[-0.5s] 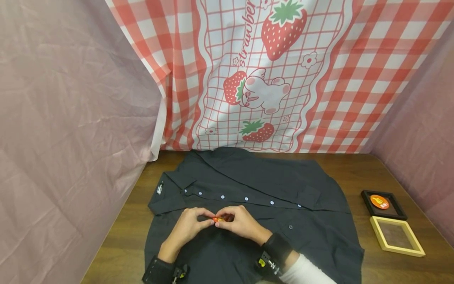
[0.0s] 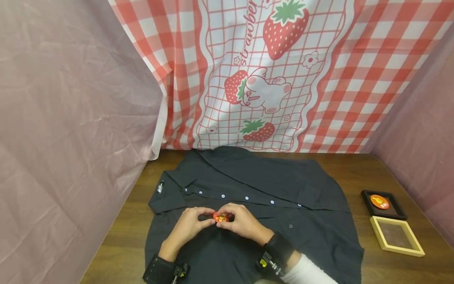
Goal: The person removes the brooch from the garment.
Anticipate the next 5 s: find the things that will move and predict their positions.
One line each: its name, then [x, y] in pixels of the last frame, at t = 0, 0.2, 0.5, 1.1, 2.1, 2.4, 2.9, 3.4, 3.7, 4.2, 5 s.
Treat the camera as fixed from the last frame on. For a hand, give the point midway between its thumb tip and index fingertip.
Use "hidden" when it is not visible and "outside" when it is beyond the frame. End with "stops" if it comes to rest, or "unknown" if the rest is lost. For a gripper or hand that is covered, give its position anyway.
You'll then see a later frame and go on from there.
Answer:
round red patterned brooch: [221, 218] [221, 217] [223, 217] [227, 213] [236, 205] [238, 203] [241, 202] [244, 200] [247, 198] [251, 196] [260, 193]
right hand: [221, 220] [221, 219] [222, 219] [227, 215] [236, 207] [238, 206] [240, 204] [243, 202] [245, 200] [249, 197] [257, 195]

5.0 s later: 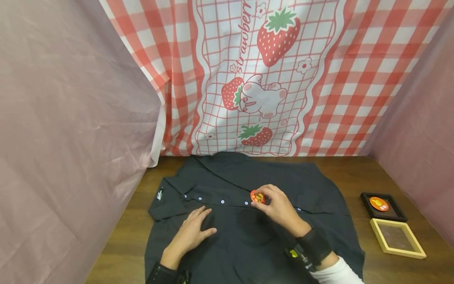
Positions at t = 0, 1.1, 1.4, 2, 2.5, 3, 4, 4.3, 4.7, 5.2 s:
round red patterned brooch: [258, 197] [277, 195] [283, 196] [296, 196] [304, 199] [315, 199] [327, 201] [330, 202] [337, 203] [349, 205]
right hand: [256, 199] [275, 196] [281, 196] [293, 197] [301, 198] [313, 198] [324, 200] [328, 201] [334, 201] [345, 203]

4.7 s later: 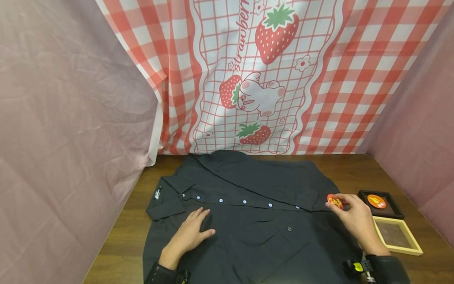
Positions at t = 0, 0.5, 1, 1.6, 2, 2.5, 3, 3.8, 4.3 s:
round red patterned brooch: [336, 202] [347, 204] [357, 207] [373, 212] [382, 214] [387, 220] [392, 226] [391, 231] hidden
right hand: [332, 200] [343, 202] [351, 204] [369, 208] [378, 209] [383, 216] [390, 222] [388, 230] unknown

